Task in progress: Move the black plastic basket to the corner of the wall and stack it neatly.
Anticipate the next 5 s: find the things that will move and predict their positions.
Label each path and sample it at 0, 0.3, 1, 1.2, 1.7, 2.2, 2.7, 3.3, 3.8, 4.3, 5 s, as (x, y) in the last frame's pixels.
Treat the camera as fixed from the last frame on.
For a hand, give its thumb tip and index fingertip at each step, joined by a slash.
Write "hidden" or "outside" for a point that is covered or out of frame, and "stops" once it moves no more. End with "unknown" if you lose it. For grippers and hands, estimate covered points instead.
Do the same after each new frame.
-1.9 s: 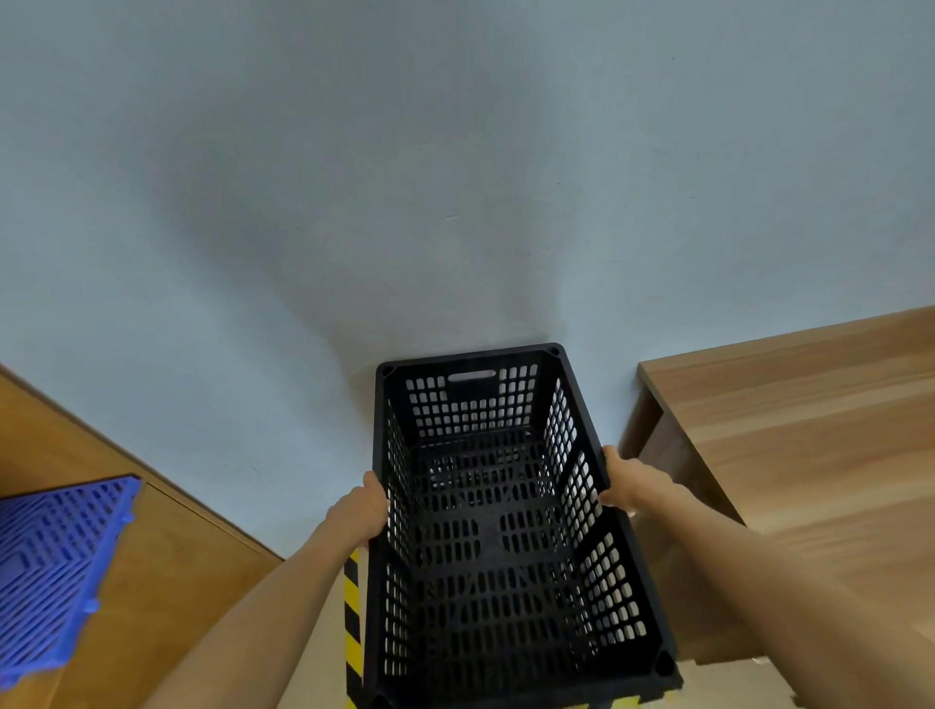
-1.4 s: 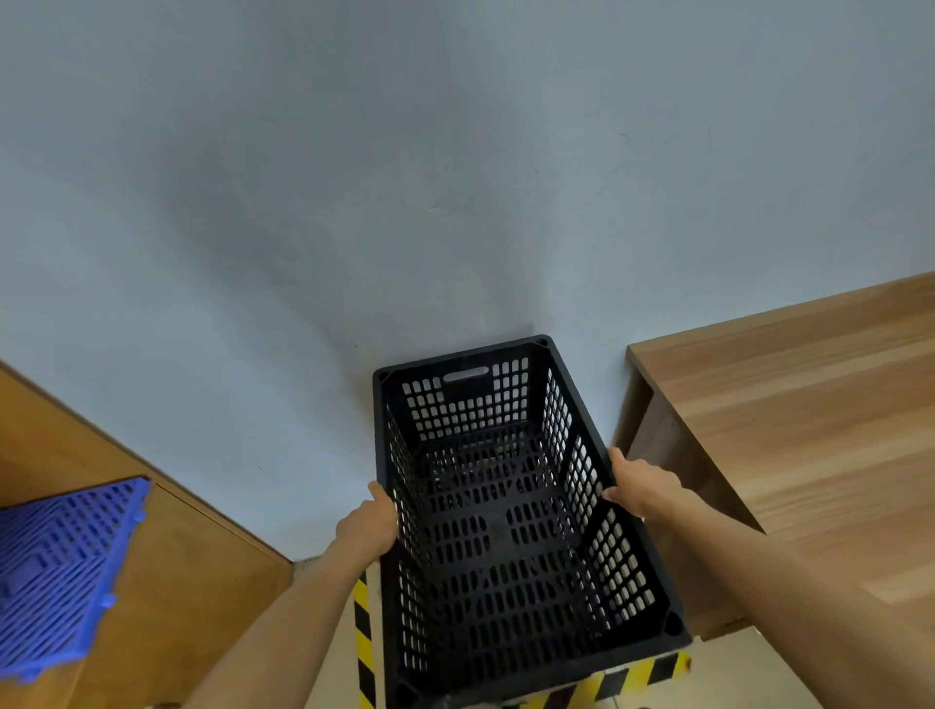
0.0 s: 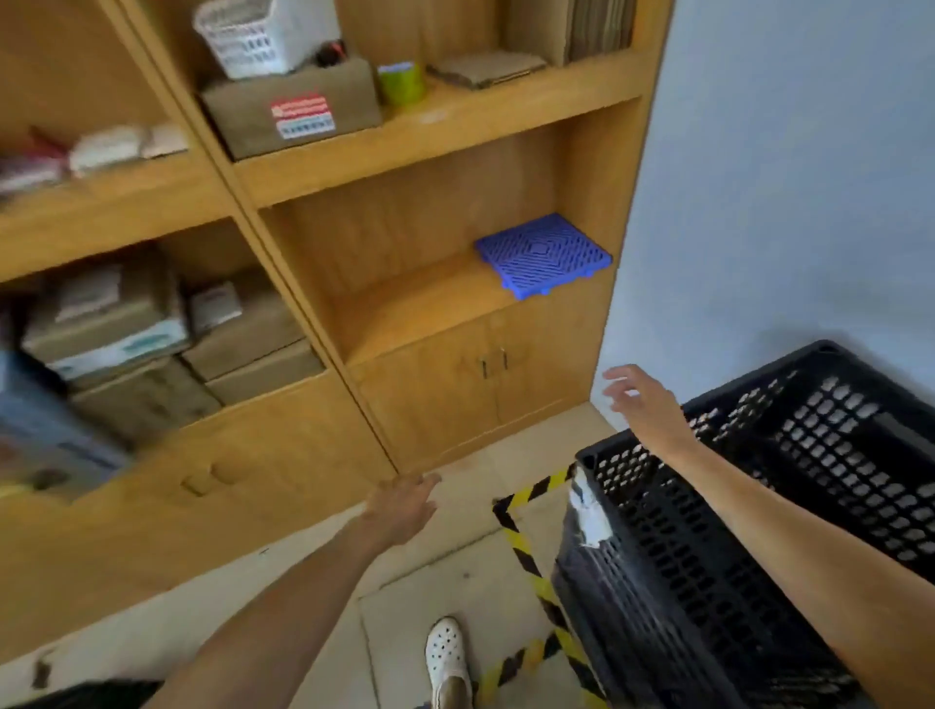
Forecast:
left hand: (434, 500)/(437, 474) (251, 615)/(259, 582) outside outside outside outside outside outside outside outside outside
right hand: (612, 391)/(601, 382) (397, 466)/(389, 472) outside outside outside outside outside outside/(6, 701) outside outside/(7, 703) outside

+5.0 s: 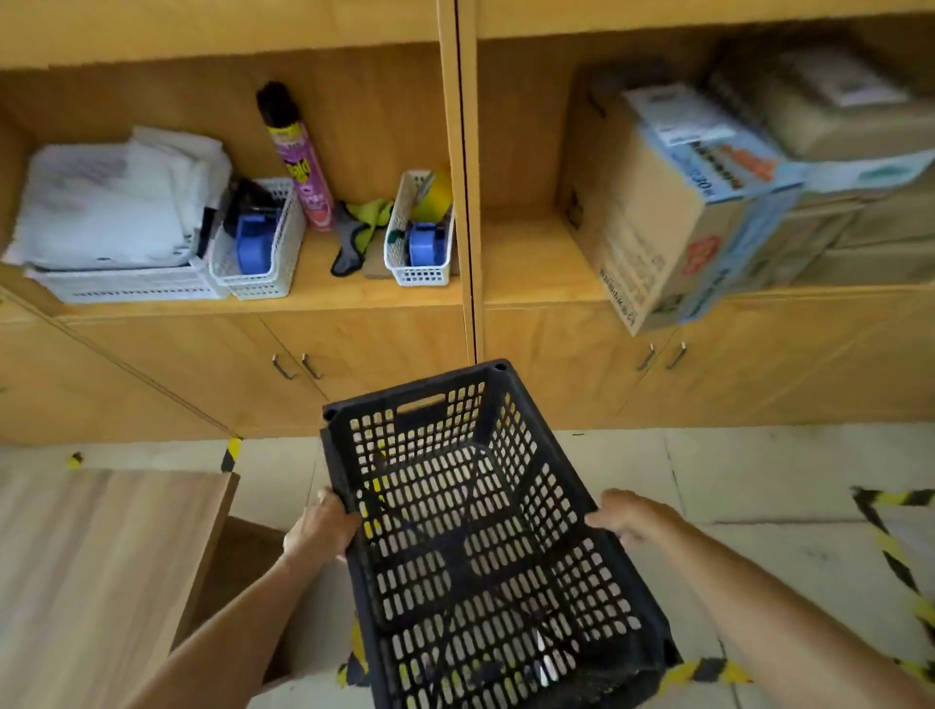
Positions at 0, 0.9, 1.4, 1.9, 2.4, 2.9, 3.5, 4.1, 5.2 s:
black plastic basket: (482, 548) (593, 602) outside outside outside outside hidden outside outside
left hand: (357, 510)/(340, 509) (512, 501)/(478, 502) outside/(906, 647) outside outside unknown
right hand: (589, 519)/(605, 510) outside outside outside unknown

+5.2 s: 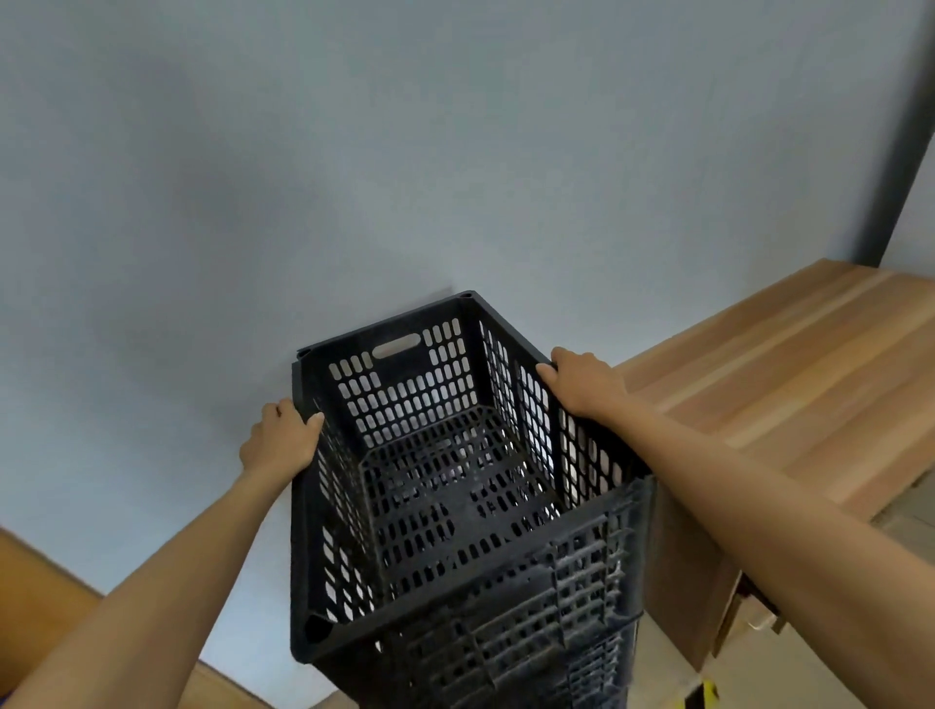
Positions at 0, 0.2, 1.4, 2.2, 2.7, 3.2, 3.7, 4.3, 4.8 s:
black plastic basket with white label: (541, 680) (541, 680) (541, 680) (541, 680) (541, 680) (706, 564) (706, 574) (712, 627) (760, 703)
black plastic basket: (460, 490) (458, 496) (479, 486) (533, 465) (540, 450) (537, 443) (540, 442) (551, 470) (595, 509)
black plastic basket: outside outside outside outside outside (600, 683) (594, 692) outside outside
black plastic basket: outside outside outside outside outside (783, 627) (782, 649) outside outside
left hand: (319, 411)/(290, 406) (347, 430)/(321, 409) (645, 442)/(608, 507) (625, 417)/(617, 487) (620, 424)/(572, 404) (603, 441)/(578, 409) (610, 453)/(580, 411) (610, 496)/(590, 459) (609, 589)/(582, 544)
right hand: (544, 361)/(559, 370) (543, 365)/(541, 343) (526, 399)/(523, 379) (525, 345)/(505, 334) (582, 365)/(525, 371) (592, 382)/(539, 364) (602, 394)/(555, 374) (618, 432)/(578, 394) (609, 517)/(621, 453)

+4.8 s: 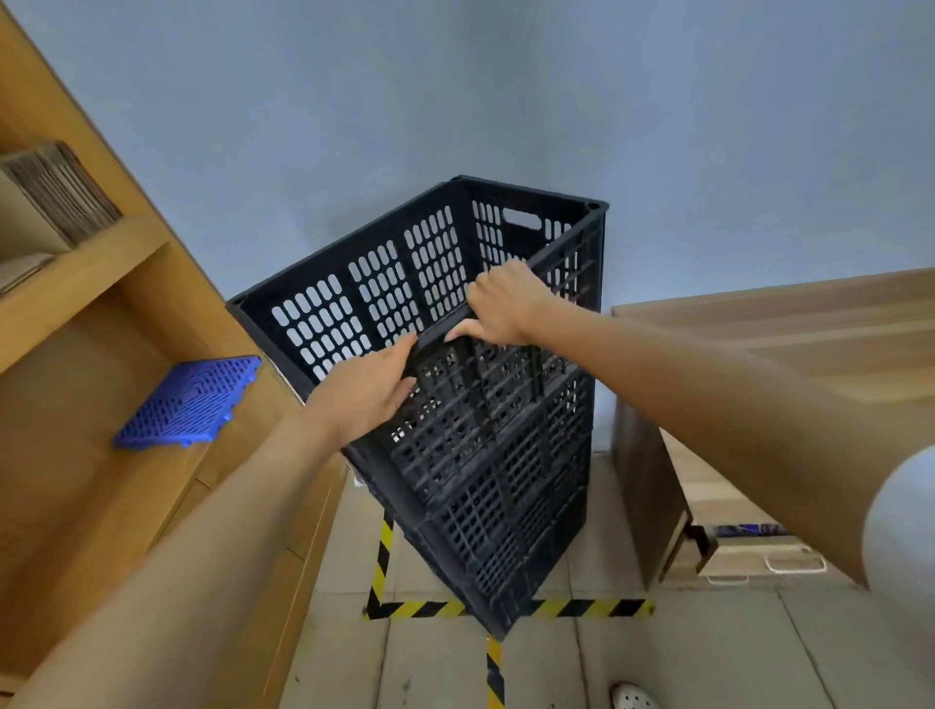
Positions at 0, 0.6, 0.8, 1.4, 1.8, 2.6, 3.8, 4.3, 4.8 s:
black plastic basket with white label: (489, 490) (492, 483) (490, 484) (488, 493) (486, 499) (463, 510) (469, 504) (466, 501) (477, 466)
black plastic basket: (438, 329) (437, 345) (438, 344) (428, 335) (413, 348) (377, 338) (340, 344) (343, 346) (364, 306)
black plastic basket: (504, 544) (502, 576) (495, 565) (474, 548) (453, 558) (399, 516) (310, 534) (308, 537) (341, 483)
black plastic basket: (514, 585) (515, 622) (509, 609) (483, 584) (461, 593) (401, 542) (301, 562) (298, 563) (330, 513)
left hand: (417, 376)/(417, 346) (374, 372)/(375, 380) (389, 343)/(365, 389) (369, 331)/(339, 391) (337, 334)/(312, 386) (275, 339)/(249, 385) (269, 309)/(254, 368) (278, 320)/(255, 365) (318, 298)/(291, 340)
right hand: (440, 335)/(498, 308) (433, 360)/(464, 315) (463, 330)/(491, 311) (444, 330)/(491, 314) (422, 336)/(473, 324) (343, 356)/(408, 343) (340, 358)/(410, 353) (352, 349)/(418, 346) (374, 305)/(438, 304)

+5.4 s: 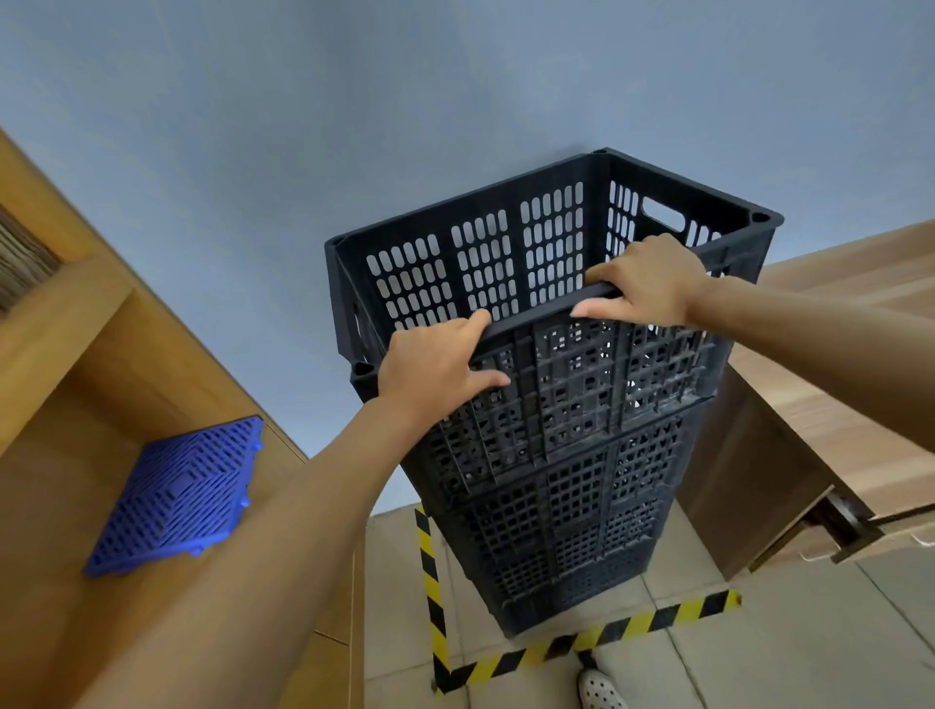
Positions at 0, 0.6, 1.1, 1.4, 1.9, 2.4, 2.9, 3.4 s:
black plastic basket with white label: (562, 475) (506, 506) (521, 493) (558, 461) (573, 449) (543, 450) (561, 437) (543, 436)
black plastic basket: (541, 314) (491, 330) (501, 325) (530, 303) (538, 297) (507, 292) (527, 283) (509, 285)
black plastic basket: (570, 544) (520, 562) (534, 546) (570, 521) (589, 509) (568, 503) (575, 492) (566, 489)
black plastic basket: (573, 588) (527, 593) (541, 577) (576, 556) (597, 549) (578, 535) (582, 524) (577, 523)
left hand: (513, 373)/(478, 331) (400, 380)/(377, 355) (418, 373)/(385, 346) (487, 345)/(460, 321) (505, 338)/(485, 308) (443, 335)/(419, 315) (478, 321)/(457, 296) (445, 329)/(415, 308)
right hand: (570, 306)/(612, 295) (470, 358)/(522, 342) (495, 348)/(522, 321) (553, 313)/(582, 288) (571, 307)/(600, 273) (515, 309)/(539, 275) (543, 291)/(566, 256) (515, 301)/(541, 264)

